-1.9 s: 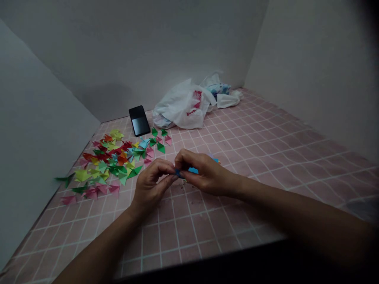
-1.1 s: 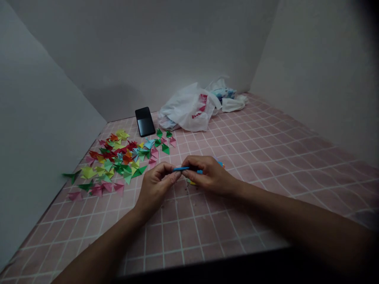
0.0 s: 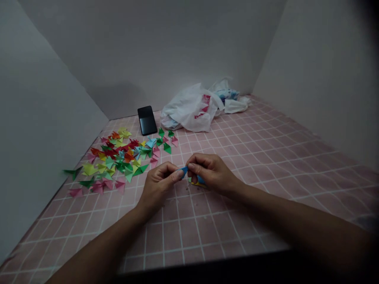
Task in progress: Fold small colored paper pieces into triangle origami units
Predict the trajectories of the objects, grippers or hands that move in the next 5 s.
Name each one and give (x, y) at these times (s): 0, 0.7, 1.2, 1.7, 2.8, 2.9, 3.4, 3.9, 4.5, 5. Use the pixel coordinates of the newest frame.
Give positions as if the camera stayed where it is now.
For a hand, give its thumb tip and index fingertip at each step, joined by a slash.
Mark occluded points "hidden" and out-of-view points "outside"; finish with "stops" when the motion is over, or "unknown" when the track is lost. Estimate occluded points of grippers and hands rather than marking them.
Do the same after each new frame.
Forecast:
small blue folded origami paper: (184, 170) (186, 175) (181, 167) (178, 182) (184, 173) (185, 176) (184, 166) (183, 167) (183, 169) (180, 184)
right hand: (187, 166)/(190, 175) (186, 171)/(191, 178) (183, 173)/(189, 181) (177, 181)/(188, 189) (183, 172)/(189, 182) (182, 174)/(190, 183) (183, 171)/(190, 180) (183, 170)/(188, 175) (184, 171)/(188, 174) (180, 183)/(187, 186)

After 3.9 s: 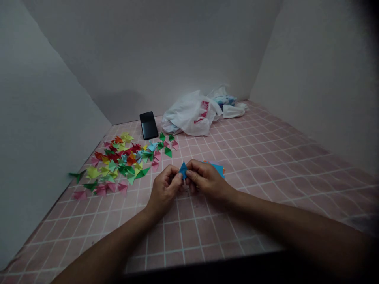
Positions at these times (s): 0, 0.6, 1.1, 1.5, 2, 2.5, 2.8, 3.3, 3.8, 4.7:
small blue folded origami paper: (184, 170) (183, 171) (180, 186) (181, 170) (182, 170) (180, 169) (184, 172) stops
left hand: (183, 173)/(182, 180) (184, 172)/(183, 176) (181, 171)/(179, 185) (182, 172)/(180, 173) (183, 173)/(182, 175) (180, 173)/(180, 173) (182, 174)/(184, 176) (181, 174)/(181, 175) (181, 175)/(183, 179) (181, 176)/(183, 180)
right hand: (184, 173)/(188, 177) (184, 173)/(188, 177) (181, 185)/(187, 188) (187, 168)/(189, 170) (185, 168)/(188, 174) (184, 168)/(186, 171) (184, 168)/(189, 173) (184, 171)/(187, 174) (181, 174)/(185, 175) (181, 175)/(185, 177)

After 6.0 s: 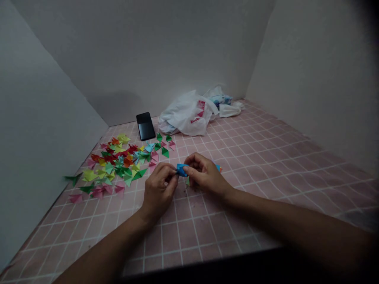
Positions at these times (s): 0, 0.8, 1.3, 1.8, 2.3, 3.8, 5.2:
small blue folded origami paper: (182, 170) (181, 175) (183, 175) (181, 176) (180, 178) (181, 180) (183, 182)
left hand: (177, 174)/(178, 180) (177, 171)/(173, 169) (183, 175)/(177, 170) (179, 174)/(174, 172) (180, 176)/(174, 171) (181, 179)/(176, 174) (185, 175)/(183, 178)
right hand: (182, 168)/(185, 166) (181, 173)/(185, 171) (183, 177)/(187, 174) (180, 170)/(184, 172) (178, 175)/(183, 171) (181, 179)/(184, 177) (182, 174)/(185, 175)

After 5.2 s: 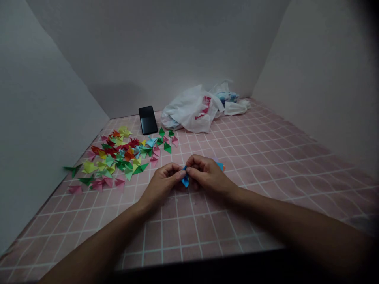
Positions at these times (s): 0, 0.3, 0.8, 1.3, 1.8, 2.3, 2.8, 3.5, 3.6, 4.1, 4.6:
left hand: (188, 171)/(185, 174) (186, 169)/(185, 175) (186, 168)/(185, 177) (185, 168)/(185, 177) (188, 173)/(187, 176) (187, 171)/(186, 175) (184, 167)/(184, 175) (185, 169)/(184, 175) (184, 169)/(183, 175) (189, 176)/(188, 177) (190, 180)/(187, 180)

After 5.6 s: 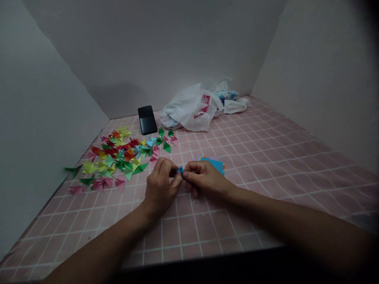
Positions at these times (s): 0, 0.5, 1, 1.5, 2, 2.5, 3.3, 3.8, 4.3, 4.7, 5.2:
small blue folded origami paper: (181, 171) (176, 169) (178, 172) (182, 172) (182, 176) (182, 178) (182, 177) (182, 177) (184, 178) (183, 178) (179, 174)
left hand: (177, 172)/(178, 173) (175, 169)/(171, 172) (181, 174)/(179, 168) (186, 172)/(181, 169) (184, 176)/(182, 173) (183, 180)/(184, 176) (184, 179)/(185, 177) (184, 179)/(184, 177) (184, 180)/(184, 176) (184, 180)/(184, 176) (182, 171)/(180, 170)
right hand: (178, 174)/(185, 179) (181, 174)/(187, 178) (182, 173)/(183, 174) (184, 170)/(185, 174) (183, 172)/(182, 174) (183, 171)/(184, 177) (185, 168)/(185, 176) (185, 166)/(187, 176) (183, 174)/(184, 178) (184, 170)/(186, 179) (183, 168)/(181, 173)

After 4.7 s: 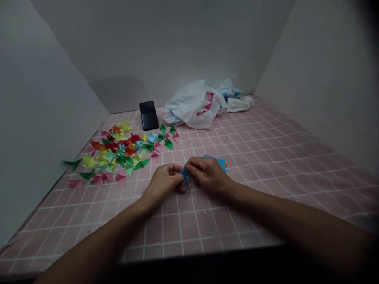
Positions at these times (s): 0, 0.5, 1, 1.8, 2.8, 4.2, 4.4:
small blue folded origami paper: (185, 175) (181, 171) (185, 170) (184, 160) (186, 160) (188, 164) (188, 164)
left hand: (186, 177)/(186, 173) (185, 168)/(182, 167) (187, 169)/(184, 166) (188, 168)/(180, 157) (186, 166)/(180, 164) (186, 169)/(186, 169) (187, 170)/(187, 169)
right hand: (186, 167)/(188, 176) (186, 164)/(184, 170) (185, 164)/(187, 165) (187, 162)/(192, 165) (188, 161)/(191, 159) (188, 159)/(191, 166) (189, 159)/(191, 166)

